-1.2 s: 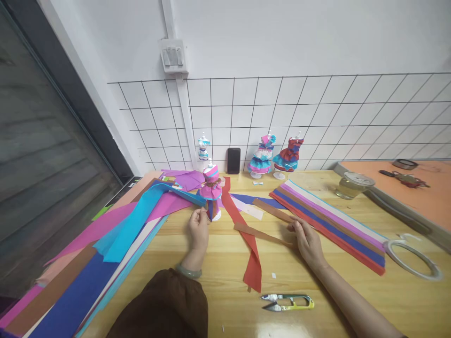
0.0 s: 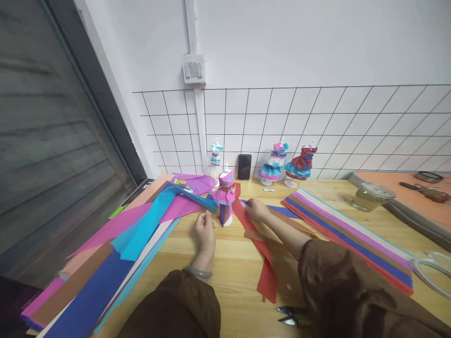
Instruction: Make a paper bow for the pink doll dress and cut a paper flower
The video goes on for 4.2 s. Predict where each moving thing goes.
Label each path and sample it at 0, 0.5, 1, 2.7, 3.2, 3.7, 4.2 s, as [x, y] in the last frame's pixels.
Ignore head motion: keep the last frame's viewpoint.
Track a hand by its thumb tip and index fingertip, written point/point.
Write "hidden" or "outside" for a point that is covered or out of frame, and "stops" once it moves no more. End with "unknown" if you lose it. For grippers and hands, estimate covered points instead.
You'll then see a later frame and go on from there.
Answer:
pale pink paper strip: [245, 205] [263, 216] [258, 190] [341, 247] [279, 283] [261, 263] [251, 228]
purple paper strip: hidden hidden [257, 185] [361, 192] [269, 231] [261, 239] [273, 230]
left hand: [209, 212]/[212, 217] [209, 212]/[212, 217] [209, 213]/[212, 217] [236, 224]/[236, 230] [249, 232]/[253, 228] [251, 235]/[256, 227] [246, 233]/[250, 222]
right hand: [246, 207]/[246, 204] [250, 203]/[251, 201] [265, 182]/[266, 185] [431, 188]/[409, 181] [295, 228]/[283, 226] [274, 211]/[265, 209] [285, 200]/[280, 200]

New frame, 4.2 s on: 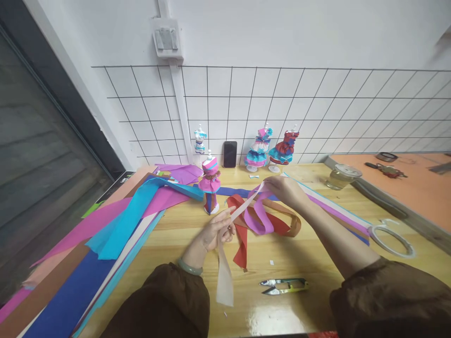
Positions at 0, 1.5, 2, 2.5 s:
pale pink paper strip: [236, 214] hidden [232, 229] [232, 227]
purple paper strip: [258, 214] [260, 217] [308, 177] [297, 198]
right hand: [269, 185]/[264, 185] [267, 207]/[264, 204] [329, 178]/[328, 178] [294, 211]/[291, 202]

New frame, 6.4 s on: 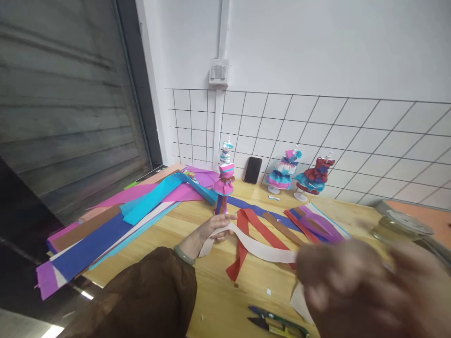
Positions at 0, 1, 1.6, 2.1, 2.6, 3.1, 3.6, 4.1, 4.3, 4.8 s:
pale pink paper strip: [261, 251] [253, 239] [259, 213] [250, 233] [243, 230] [236, 227] [238, 229] [243, 237] stops
left hand: [230, 223]/[237, 219] [238, 252]/[240, 253] [224, 229]/[221, 233] [227, 222]/[227, 222] unknown

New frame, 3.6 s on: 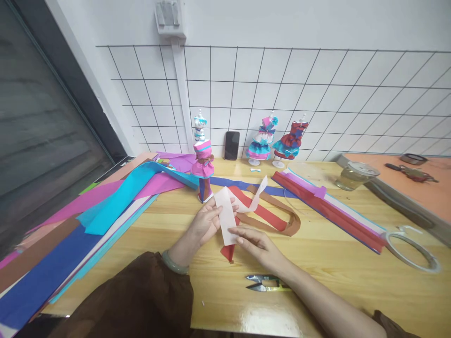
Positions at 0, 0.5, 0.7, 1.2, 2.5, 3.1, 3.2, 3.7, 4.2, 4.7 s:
pale pink paper strip: [225, 211] [232, 218] [230, 216] [230, 216] [233, 215] [232, 217] [232, 218] [234, 218] [233, 218] [240, 218]
left hand: [225, 207]/[227, 192] [235, 217]/[240, 215] [232, 213]/[236, 210] [236, 219]/[240, 216] [239, 223]/[244, 226] [240, 225]/[241, 214] [239, 223]/[241, 213] [242, 229]/[243, 215] [242, 229]/[242, 214] [247, 238]/[250, 225]
right hand: [238, 239]/[228, 231] [242, 239]/[233, 232] [247, 236]/[236, 229] [244, 238]/[234, 226] [242, 234]/[244, 244] [243, 235]/[245, 245] [242, 235]/[245, 244] [243, 234]/[247, 245] [243, 232]/[248, 238] [246, 227]/[247, 231]

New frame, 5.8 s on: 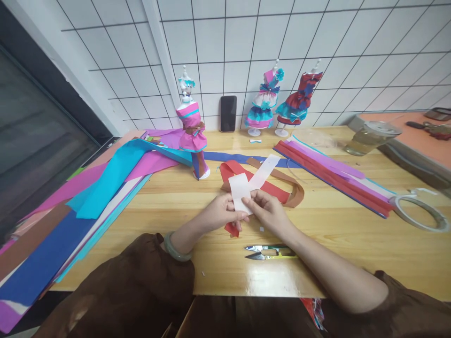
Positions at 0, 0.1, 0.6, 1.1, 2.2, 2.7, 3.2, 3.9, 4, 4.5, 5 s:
left hand: [249, 216]/[248, 208] [249, 215]/[248, 207] [248, 213]/[249, 203] [247, 211]/[248, 205] [241, 202]/[245, 193] [240, 201]/[242, 202] [241, 203]/[243, 203] [240, 201]/[239, 204] [241, 204]/[241, 206] stops
right hand: [244, 200]/[244, 203] [245, 200]/[244, 203] [245, 203]/[242, 201] [244, 204]/[241, 196] [246, 202]/[245, 204] [253, 199]/[246, 192] [249, 207]/[236, 197] [247, 205]/[239, 203] [247, 205]/[240, 204] [247, 202]/[246, 202] [247, 201]/[249, 199]

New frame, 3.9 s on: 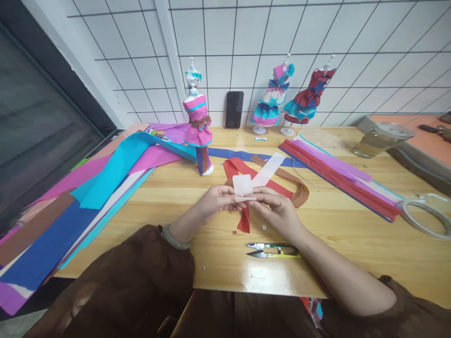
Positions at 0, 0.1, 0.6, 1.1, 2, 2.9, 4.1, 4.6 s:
left hand: [244, 198]/[243, 201] [245, 200]/[245, 203] [244, 200]/[247, 204] [244, 202]/[247, 203] [243, 195]/[244, 194] [245, 200]/[244, 199] [242, 198]/[242, 192] [243, 199]/[242, 194]
right hand: [251, 202]/[243, 200] [251, 202]/[244, 200] [251, 199]/[250, 200] [251, 198]/[253, 197] [247, 202]/[247, 195] [248, 200]/[247, 201] [258, 195]/[254, 190] [251, 206]/[242, 201]

